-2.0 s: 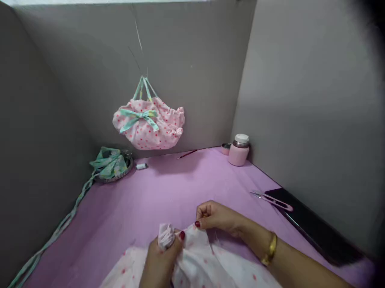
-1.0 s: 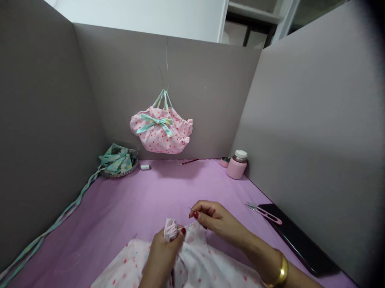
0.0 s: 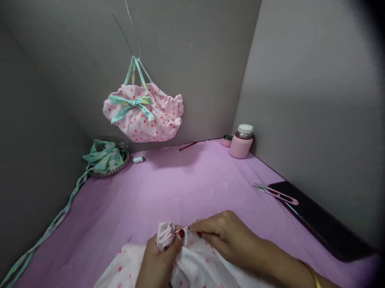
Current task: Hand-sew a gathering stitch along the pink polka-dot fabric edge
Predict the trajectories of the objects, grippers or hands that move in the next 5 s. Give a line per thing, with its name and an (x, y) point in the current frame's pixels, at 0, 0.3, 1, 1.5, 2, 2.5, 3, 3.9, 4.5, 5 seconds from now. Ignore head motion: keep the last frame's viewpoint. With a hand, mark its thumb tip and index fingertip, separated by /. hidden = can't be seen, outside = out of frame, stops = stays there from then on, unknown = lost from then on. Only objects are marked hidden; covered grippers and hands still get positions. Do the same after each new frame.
sewing needle with thread: (187, 229) (187, 229) (196, 236) (195, 234) (193, 233) (192, 232) (192, 234) stops
left hand: (186, 230)/(187, 235) (187, 231)/(187, 234) (191, 237)/(191, 244) (189, 234)/(188, 244) (187, 234)/(186, 244) (186, 230)/(187, 241) (186, 233)/(184, 243) (186, 233)/(183, 243) (188, 235)/(186, 246) (186, 233)/(184, 242)
right hand: (201, 235)/(187, 240) (201, 234)/(187, 242) (201, 242)/(193, 243) (201, 236)/(192, 238) (203, 234)/(189, 240) (201, 235)/(190, 241) (196, 234)/(191, 240) (197, 235)/(193, 239) (199, 237)/(189, 240) (195, 240)/(186, 243)

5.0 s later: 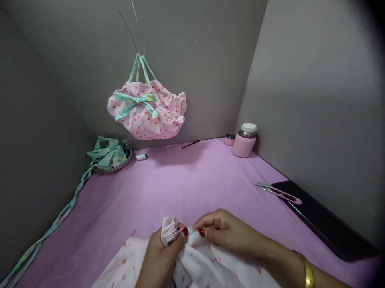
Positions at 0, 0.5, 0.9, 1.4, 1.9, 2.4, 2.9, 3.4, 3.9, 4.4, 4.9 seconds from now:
left hand: (189, 229)/(187, 237) (186, 226)/(186, 237) (186, 227)/(186, 237) (190, 230)/(188, 236) (188, 229)/(184, 237) (186, 231)/(185, 241) (188, 230)/(186, 240) (187, 228)/(182, 237) (188, 229)/(185, 237) (186, 228)/(183, 234) (188, 232)/(185, 245)

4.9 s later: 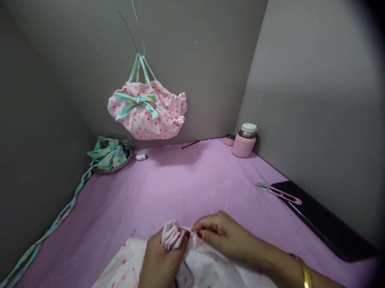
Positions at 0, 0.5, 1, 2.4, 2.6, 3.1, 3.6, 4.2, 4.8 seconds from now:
left hand: (188, 232)/(185, 245) (184, 229)/(181, 237) (187, 230)/(182, 236) (188, 233)/(187, 244) (187, 231)/(184, 241) (188, 229)/(183, 237) (187, 232)/(188, 238) (191, 233)/(189, 238) (186, 230)/(182, 239)

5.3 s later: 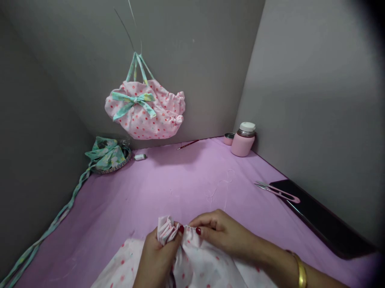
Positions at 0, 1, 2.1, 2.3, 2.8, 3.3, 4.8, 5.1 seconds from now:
left hand: (183, 229)/(180, 239) (190, 234)/(187, 240) (185, 230)/(184, 239) (187, 236)/(187, 245) (186, 226)/(182, 236) (186, 226)/(181, 234) (186, 227)/(186, 234) (189, 230)/(186, 240)
right hand: (196, 235)/(182, 232) (196, 237)/(189, 238) (195, 231)/(186, 233) (195, 234)/(183, 234) (195, 233)/(184, 233) (195, 232)/(187, 234) (192, 227)/(186, 230) (195, 232)/(179, 229)

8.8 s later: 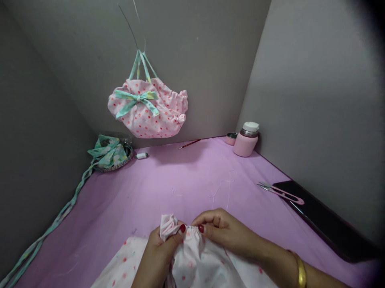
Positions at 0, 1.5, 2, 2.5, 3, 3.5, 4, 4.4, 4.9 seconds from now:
pink polka-dot fabric piece: (193, 260) (194, 263) (193, 263) (192, 267) (197, 277) (191, 287) outside (185, 282) (193, 280)
sewing needle with thread: (192, 226) (192, 228) (191, 227) hidden hidden hidden hidden (181, 226) (185, 227)
left hand: (188, 228)/(186, 234) (193, 230)/(189, 239) (191, 227)/(188, 236) (193, 230)/(191, 237) (195, 238)/(197, 237) (189, 238)/(193, 235) (192, 238)/(192, 238) (188, 234)/(186, 232) (195, 250)/(194, 246)
right hand: (196, 230)/(187, 232) (196, 229)/(191, 236) (196, 230)/(193, 237) (192, 231)/(193, 231) (194, 257)/(190, 253) (191, 234)/(189, 246) (186, 227)/(187, 236) (181, 221)/(185, 227) (187, 219)/(192, 224)

